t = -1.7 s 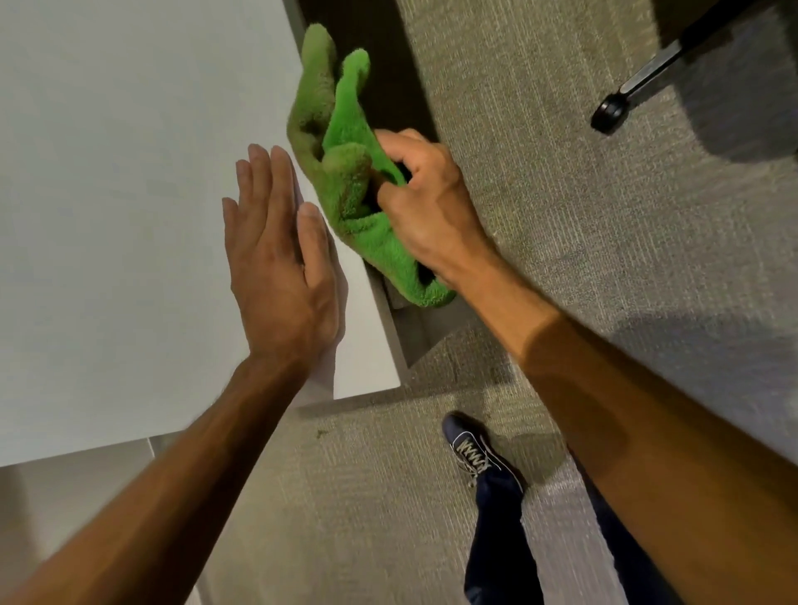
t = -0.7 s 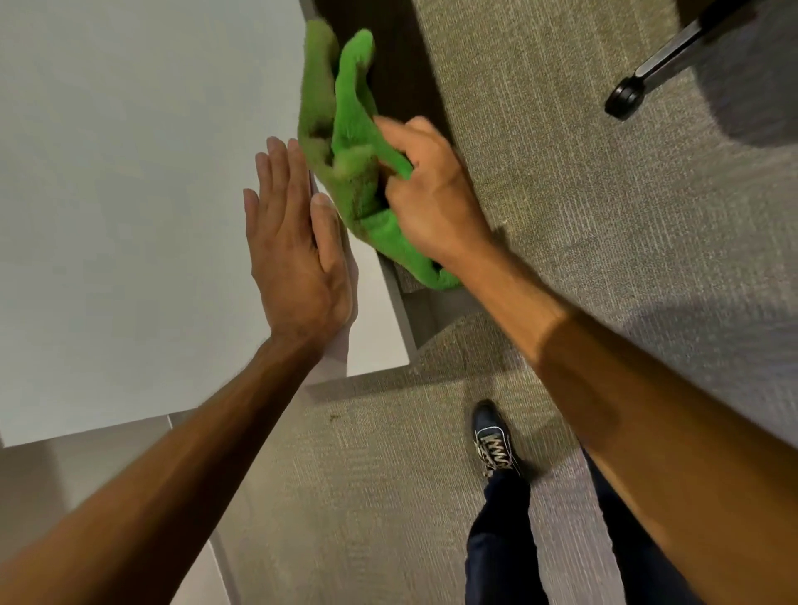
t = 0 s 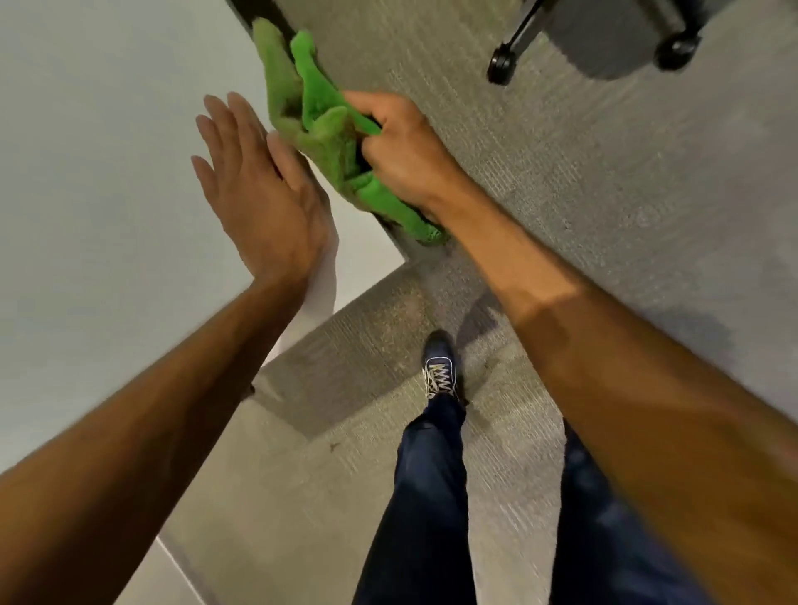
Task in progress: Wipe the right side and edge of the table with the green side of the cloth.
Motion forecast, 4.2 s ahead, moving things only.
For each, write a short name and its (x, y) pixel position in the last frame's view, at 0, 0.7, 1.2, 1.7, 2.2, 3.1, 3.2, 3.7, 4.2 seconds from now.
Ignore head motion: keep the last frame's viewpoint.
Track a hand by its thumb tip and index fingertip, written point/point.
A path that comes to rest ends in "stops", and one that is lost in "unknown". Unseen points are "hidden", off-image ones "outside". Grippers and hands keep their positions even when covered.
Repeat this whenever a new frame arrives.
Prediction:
green cloth with black trim: (330, 135) (485, 307) (388, 331) (346, 317) (245, 388) (242, 382) (306, 329) (235, 387) (377, 281)
left hand: (264, 139)/(224, 96) (346, 205)/(289, 115) (340, 232)/(292, 134) (336, 227)/(292, 133) (327, 231)/(294, 142) (330, 230)/(295, 137) stops
right hand: (375, 149)/(326, 116) (487, 323)/(485, 282) (392, 352)/(388, 315) (338, 350)/(368, 307) (244, 384)/(276, 360) (245, 374)/(275, 359) (311, 328)/(341, 316) (231, 389)/(262, 366) (398, 278)/(424, 262)

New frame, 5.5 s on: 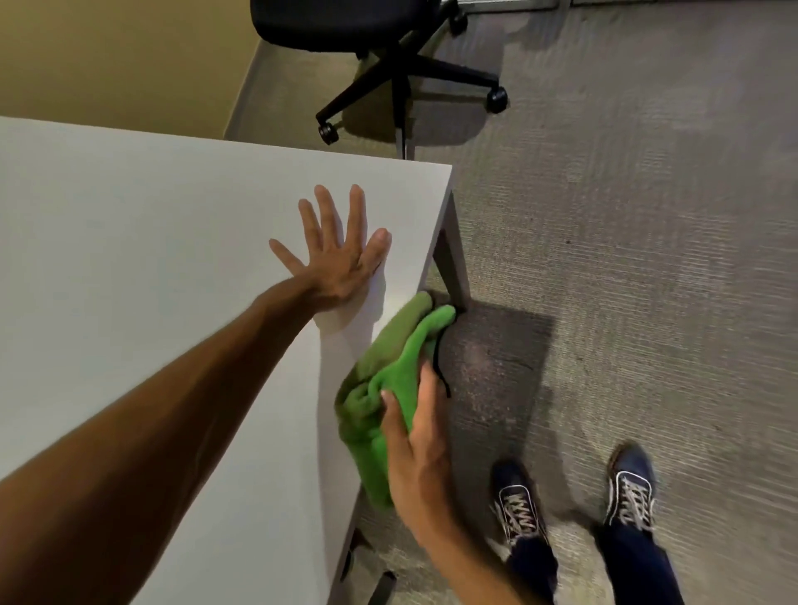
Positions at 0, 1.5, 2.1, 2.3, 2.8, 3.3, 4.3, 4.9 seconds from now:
green cloth with black trim: (388, 393) (371, 167) (353, 176) (344, 298) (281, 250) (331, 349) (322, 284) (348, 297)
left hand: (386, 232)/(354, 186) (385, 230)/(348, 189) (310, 368)/(259, 365) (289, 404)/(243, 395) (282, 431)/(232, 418) (262, 494)/(223, 476) (321, 383)/(304, 385) (336, 383)/(349, 428)
right hand: (383, 392)/(411, 345) (368, 160)/(339, 150) (338, 217)/(297, 208) (351, 365)/(317, 360) (263, 283)/(247, 252) (351, 375)/(307, 363) (314, 295)/(303, 243) (377, 228)/(375, 190)

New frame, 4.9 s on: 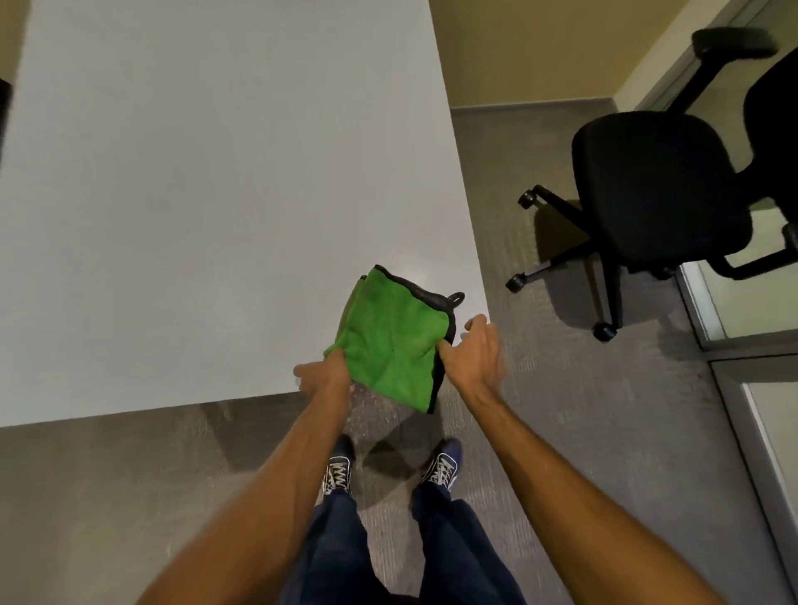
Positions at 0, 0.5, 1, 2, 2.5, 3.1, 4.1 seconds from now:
green cloth with black trim: (394, 339) (410, 342) (470, 255) (492, 15) outside outside outside
left hand: (343, 353)/(319, 367) (379, 366)/(371, 367) (427, 276)/(412, 272) (450, 33)/(444, 23) outside outside outside
right hand: (440, 344)/(463, 331) (443, 334)/(447, 318) (515, 260)/(527, 248) (528, 10)/outside outside outside outside

